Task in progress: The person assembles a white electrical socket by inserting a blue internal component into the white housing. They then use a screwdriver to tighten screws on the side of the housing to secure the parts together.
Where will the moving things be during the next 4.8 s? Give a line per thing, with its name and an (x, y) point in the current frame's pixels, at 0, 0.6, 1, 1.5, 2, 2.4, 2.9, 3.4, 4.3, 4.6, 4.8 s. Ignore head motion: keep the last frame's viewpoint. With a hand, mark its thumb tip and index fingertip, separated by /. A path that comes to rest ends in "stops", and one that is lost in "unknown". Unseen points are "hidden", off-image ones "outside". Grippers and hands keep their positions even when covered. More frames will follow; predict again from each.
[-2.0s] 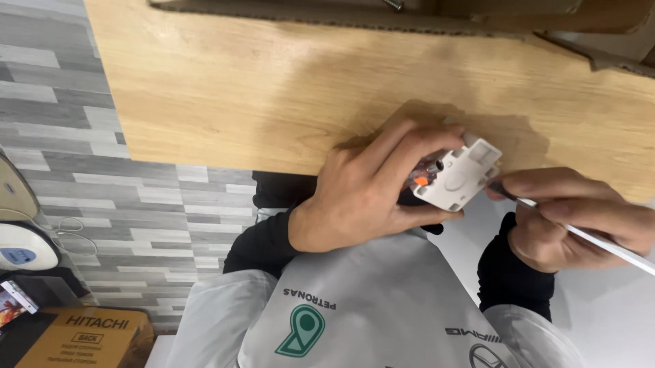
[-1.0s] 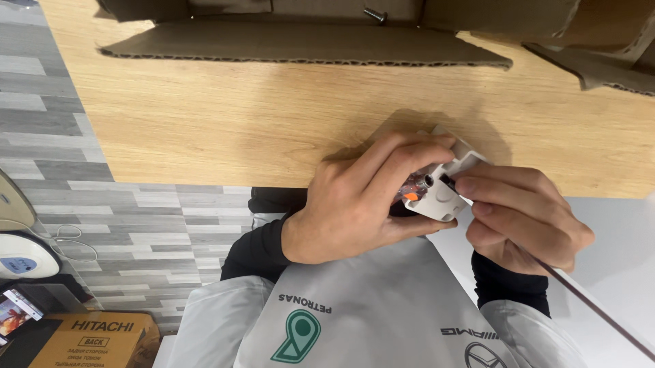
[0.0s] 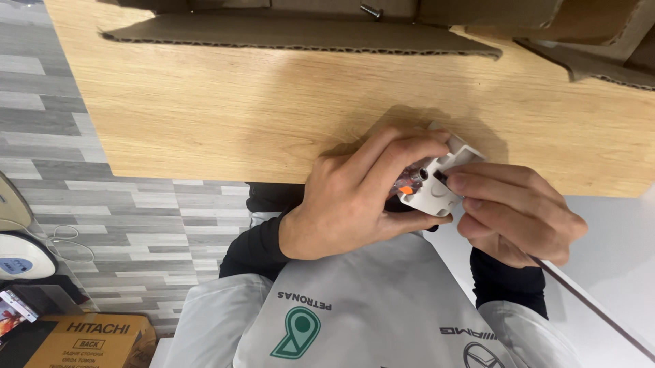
white socket housing: (438, 180) (437, 181) (438, 180) (437, 180) (437, 181) (438, 181) (438, 182) (441, 183) (459, 213) stops
orange and clear screwdriver handle: (409, 181) (408, 181) (409, 181) (408, 181) (408, 181) (409, 181) (409, 182) (399, 177) (410, 212) stops
metal screwdriver shaft: (542, 263) (545, 258) (547, 256) (546, 252) (547, 252) (550, 256) (548, 253) (582, 222) (637, 196) (634, 204) (635, 203)
left hand: (456, 210)/(438, 147) (459, 213)/(436, 146) (461, 213)/(438, 147) (460, 212)/(438, 146) (458, 214)/(437, 146) (458, 218)/(438, 148) (458, 215)/(437, 150) (448, 226)/(432, 149) (469, 244)/(460, 189) (465, 248)/(456, 189) (463, 240)/(457, 184)
right hand: (464, 223)/(471, 205) (472, 202)/(470, 201) (472, 208)/(471, 197) (469, 217)/(470, 198) (467, 215)/(468, 199) (470, 215)/(470, 199) (467, 215)/(467, 199) (517, 182)/(508, 181) (550, 198)/(546, 165) (543, 202)/(547, 182) (553, 198)/(552, 182)

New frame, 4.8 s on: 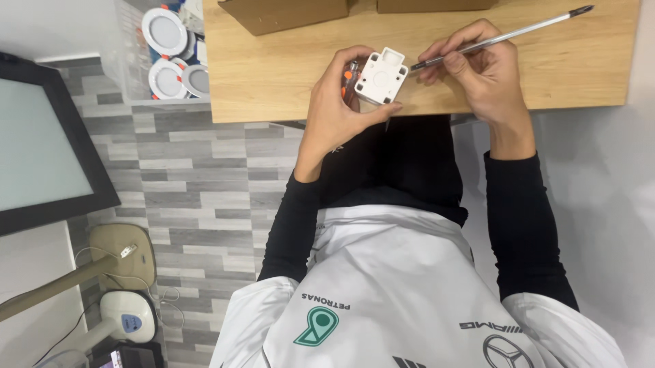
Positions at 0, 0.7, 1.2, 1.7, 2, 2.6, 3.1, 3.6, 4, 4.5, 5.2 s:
white socket housing: (381, 78) (361, 57) (366, 77) (350, 61) (351, 66) (378, 55) (439, 41) outside hidden hidden hidden
orange and clear screwdriver handle: (349, 82) (329, 77) (329, 90) (326, 72) (325, 67) (338, 35) (367, 19) outside outside outside outside
metal screwdriver shaft: (501, 38) (492, 29) (484, 30) (442, 62) (429, 52) (443, 44) (418, 74) (423, 71) (428, 82) outside outside
left hand: (401, 106)/(373, 56) (336, 64)/(349, 57) (336, 59)/(357, 80) (342, 89)/(340, 45) (348, 99)/(333, 45) (381, 69)/(365, 37) (421, 68)/(441, 0) outside outside unknown
right hand: (443, 53)/(446, 50) (437, 53)/(439, 52) (431, 57)/(435, 57) (424, 59)/(421, 50) (440, 54)/(447, 45) (457, 39)/(463, 29) (453, 52)/(461, 36) (451, 51)/(455, 41) (455, 51)/(457, 38) outside outside

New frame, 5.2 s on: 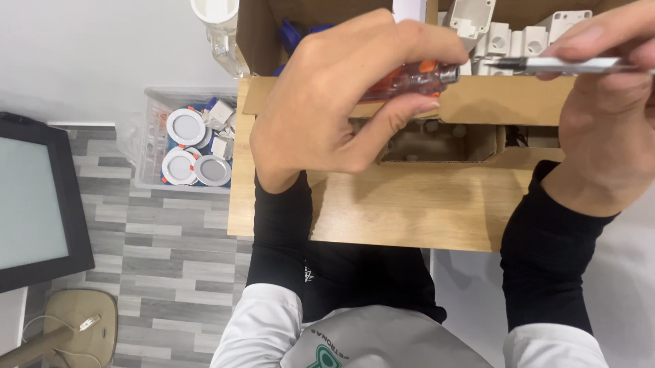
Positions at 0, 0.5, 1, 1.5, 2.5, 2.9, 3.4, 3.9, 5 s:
orange and clear screwdriver handle: (404, 82) (418, 98) (426, 102) (436, 87) (383, 216) (374, 218) (372, 216) (352, 208) (352, 208)
metal screwdriver shaft: (583, 65) (568, 92) (569, 99) (569, 87) (442, 222) (421, 217) (420, 213) (424, 210) (424, 210)
left hand: (436, 90)/(454, 62) (446, 101)/(472, 83) (425, 88)/(477, 91) (467, 96)/(489, 44) (389, 218)/(386, 213) (383, 220)/(382, 210) (381, 224)/(379, 207) unknown
right hand: (599, 101)/(572, 96) (574, 102)/(572, 90) (558, 114)/(549, 86) (500, 90)/(517, 72) (544, 263)/(527, 194) (456, 220)/(463, 216) (492, 200)/(494, 206) (502, 198)/(502, 207) (471, 201)/(471, 205)

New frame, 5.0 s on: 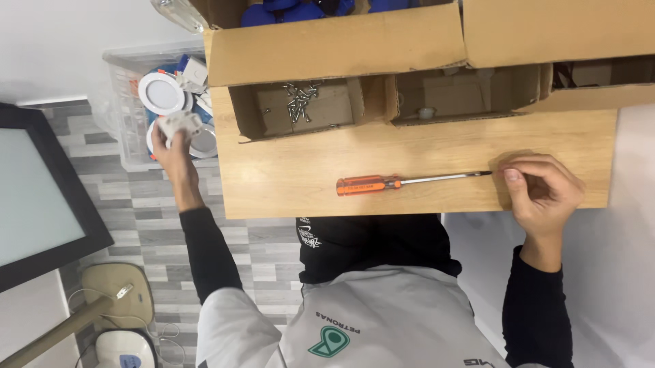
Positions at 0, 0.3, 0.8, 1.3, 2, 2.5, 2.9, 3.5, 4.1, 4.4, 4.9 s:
white socket with blue cover: (179, 127) (159, 194) (434, 272) (438, 263) (446, 261) (438, 252) (439, 256) (433, 259) (419, 233) (418, 230) (416, 225)
small white plastic cap: hidden hidden (432, 222) (427, 227) (427, 229) (427, 230) hidden hidden (398, 166) hidden hidden
left hand: (182, 129)/(161, 118) (180, 199)/(134, 180) (424, 249)/(422, 221) (434, 240)/(448, 221) (433, 237)/(447, 240) (452, 241)/(447, 221) (440, 234)/(442, 225) (430, 232)/(443, 236) (446, 189)/(430, 181) (455, 175)/(459, 166) (354, 338)/(377, 335)
right hand: (507, 165)/(507, 170) (510, 173)/(510, 178) (423, 266)/(442, 205) (425, 230)/(438, 206) (419, 225)/(432, 200) (414, 225)/(431, 199) (413, 221)/(432, 198) (410, 224)/(431, 198) stops

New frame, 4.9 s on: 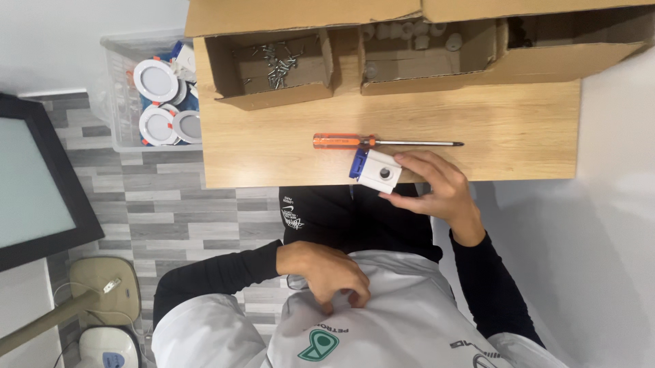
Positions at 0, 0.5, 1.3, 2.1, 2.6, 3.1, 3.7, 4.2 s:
orange and clear screwdriver handle: (343, 141) (343, 141) (344, 141) (320, 269) (457, 255) (552, 210) (533, 189) (520, 187)
metal screwdriver shaft: (419, 143) (419, 143) (418, 138) (274, 227) (376, 218) (439, 212) (440, 174) (432, 174)
white socket with blue cover: (376, 170) (367, 170) (369, 167) (371, 163) (371, 163) (357, 154) (361, 147) (360, 147)
left hand: (327, 306)/(350, 305) (349, 328)/(356, 313) (340, 147)/(347, 137) (337, 306)/(337, 306) (406, 227)/(410, 212) (380, 191)/(382, 142) (389, 177)/(362, 124) (380, 166)/(374, 132)
right hand: (380, 191)/(400, 158) (382, 190)/(397, 158) (387, 181)/(400, 145) (395, 271)/(398, 231) (453, 265)/(481, 227) (569, 206)/(578, 206) (556, 189)/(561, 186) (543, 187)/(548, 184)

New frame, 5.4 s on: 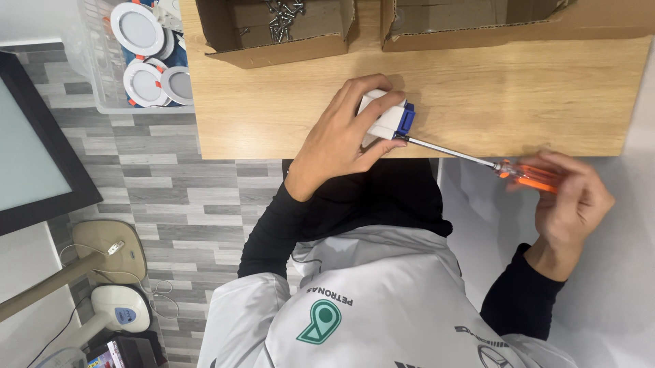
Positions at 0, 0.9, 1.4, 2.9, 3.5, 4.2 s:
right hand: (570, 176)/(544, 160) (544, 172)/(536, 169) (564, 180)/(539, 164) (541, 172)/(539, 165) (565, 167)/(544, 166) (555, 166)/(544, 157)

